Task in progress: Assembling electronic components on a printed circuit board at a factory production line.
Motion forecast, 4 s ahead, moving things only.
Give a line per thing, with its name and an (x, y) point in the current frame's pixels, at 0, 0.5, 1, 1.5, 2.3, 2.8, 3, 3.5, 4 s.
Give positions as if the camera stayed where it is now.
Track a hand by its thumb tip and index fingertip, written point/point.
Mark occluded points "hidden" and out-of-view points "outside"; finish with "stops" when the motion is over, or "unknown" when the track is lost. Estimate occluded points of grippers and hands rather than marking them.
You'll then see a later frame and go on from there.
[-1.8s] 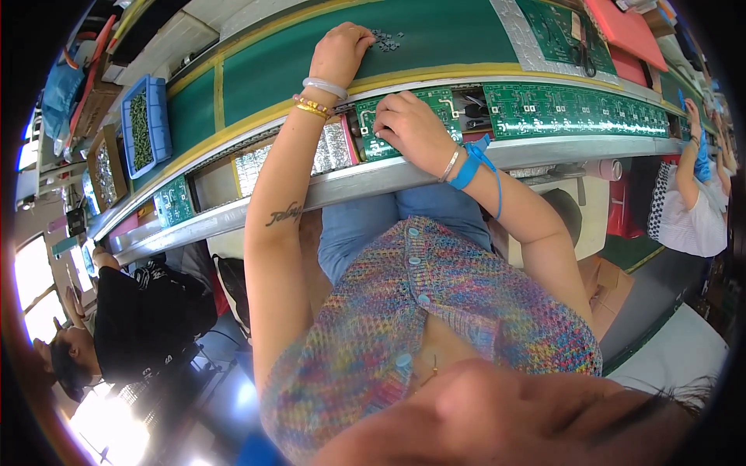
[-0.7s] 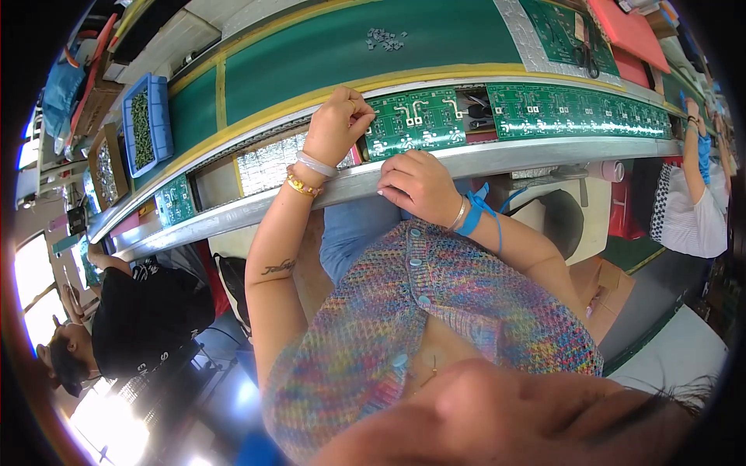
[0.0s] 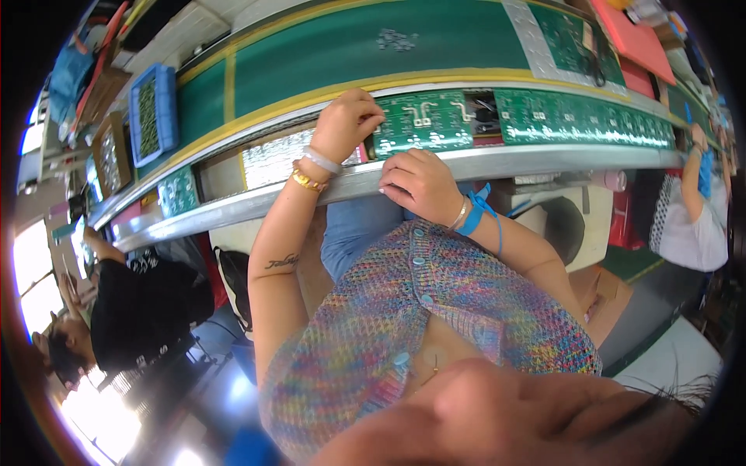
green printed circuit board: (422, 122) (428, 138) (397, 132) stops
green printed circuit board: (178, 192) (178, 192) (199, 177) (295, 146) (309, 148) stops
left hand: (383, 119)/(382, 114) (218, 144)/(199, 140) (181, 182)/(169, 192) (266, 159)/(263, 166) (307, 68)/(300, 66) (295, 72)/(297, 68) (294, 97)/(298, 89) (306, 123)/(310, 115) (337, 129)/(335, 128)
right hand: (390, 192)/(392, 187) (382, 190)/(368, 160) (403, 170)/(397, 143) (427, 151)/(424, 132) (332, 68)/(334, 65) (347, 145)/(345, 140) (350, 146)/(348, 141) (343, 52)/(344, 49) (338, 61)/(344, 57)

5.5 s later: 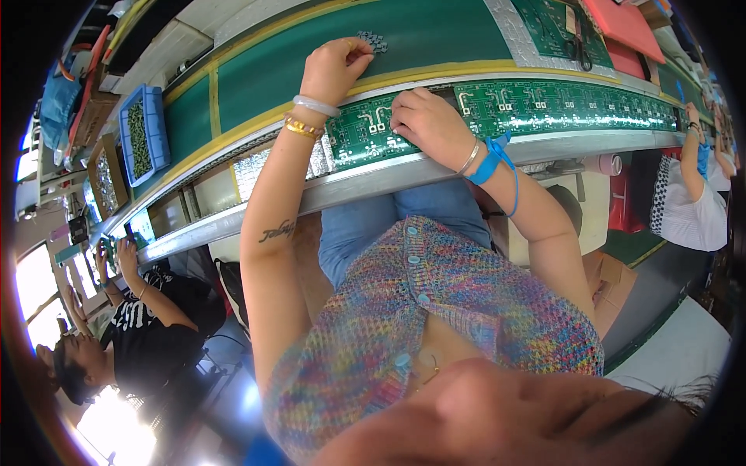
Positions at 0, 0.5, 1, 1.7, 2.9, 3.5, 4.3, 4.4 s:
left hand: (370, 60)/(367, 53) (369, 105)/(368, 101) (383, 114)/(381, 110) (362, 45)/(358, 39) (358, 122)/(355, 120) (360, 120)/(355, 119) (361, 51)/(361, 47) (357, 54)/(358, 48)
right hand: (400, 133)/(400, 126) (389, 52)/(390, 49) (392, 56)/(394, 48) (374, 133)/(374, 126) (384, 49)/(394, 47) (388, 39)/(389, 39) (352, 141)/(351, 138) (353, 140)/(352, 137)

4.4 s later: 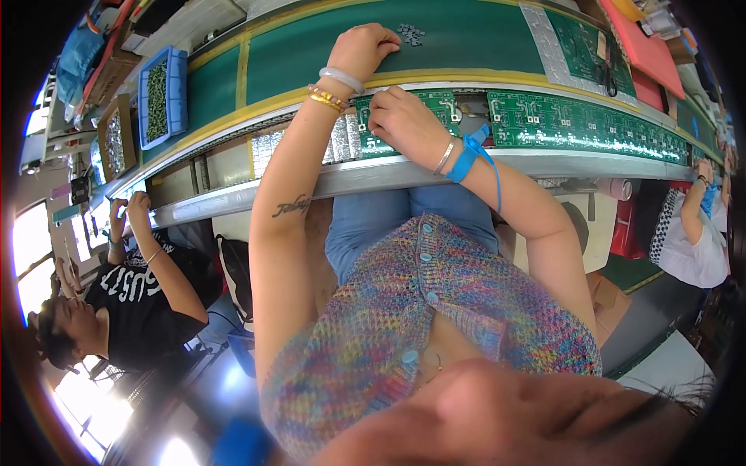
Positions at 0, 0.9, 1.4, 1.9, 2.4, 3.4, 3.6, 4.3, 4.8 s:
green printed circuit board: (407, 123) (407, 123) (410, 121) (438, 107) (478, 97) (545, 119) stops
left hand: (395, 47)/(396, 41) (367, 116)/(364, 112) (339, 136)/(339, 129) (312, 145)/(298, 130) (307, 129)/(292, 115) (306, 142)/(289, 127) (293, 141)/(275, 129) (294, 138)/(284, 126) (289, 147)/(289, 136)
right hand: (380, 131)/(379, 128) (394, 188)/(398, 184) (352, 206)/(338, 176) (374, 181)/(372, 149) (413, 148)/(415, 120) (504, 143)/(504, 140) (496, 132)/(494, 136) (357, 140)/(358, 139) (362, 114)/(357, 127)

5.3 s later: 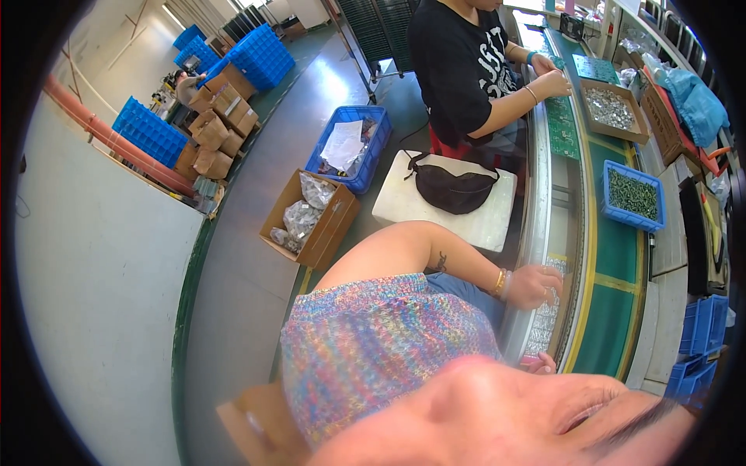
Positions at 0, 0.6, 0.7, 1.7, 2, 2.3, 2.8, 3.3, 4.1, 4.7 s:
left hand: (545, 297)/(547, 303) (547, 294)/(549, 301) (547, 294)/(549, 301) (538, 292)/(541, 298) (541, 292)/(544, 300) (543, 297)/(546, 302) (430, 217)/(443, 245) (459, 201)/(449, 222) unknown
right hand: (553, 366)/(542, 353) (553, 361)/(544, 349) (553, 361)/(544, 349) (536, 353)/(530, 349) (531, 352)/(528, 350) (522, 348)/(523, 349) (472, 430)/(477, 431) outside outside (400, 139)/(424, 142)

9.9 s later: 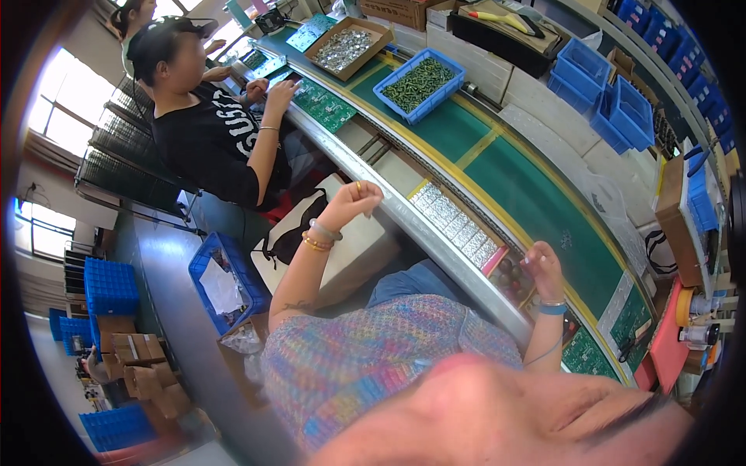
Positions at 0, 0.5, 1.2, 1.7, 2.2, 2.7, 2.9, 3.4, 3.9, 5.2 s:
green printed circuit board: (332, 113) (378, 149) (452, 216) (502, 257) stops
green printed circuit board: (308, 97) (344, 122) (405, 171) (458, 209) (449, 205) stops
left hand: (381, 205)/(384, 202) (354, 141)/(340, 125) (403, 199)/(395, 175) (483, 237)/(492, 221) (538, 236)/(540, 232) (518, 265)/(520, 263) (514, 265)/(513, 264) (513, 268)/(511, 265) (514, 265)/(512, 263) (494, 241)/(497, 238)
right hand: (544, 257)/(535, 246) (542, 268)/(536, 257) (571, 259)/(572, 251) (558, 255)/(555, 239) (551, 249)/(555, 250) (554, 244)/(557, 245) (560, 247)/(562, 245) (561, 250)/(564, 246) (562, 250)/(564, 249) (511, 278)/(513, 279)

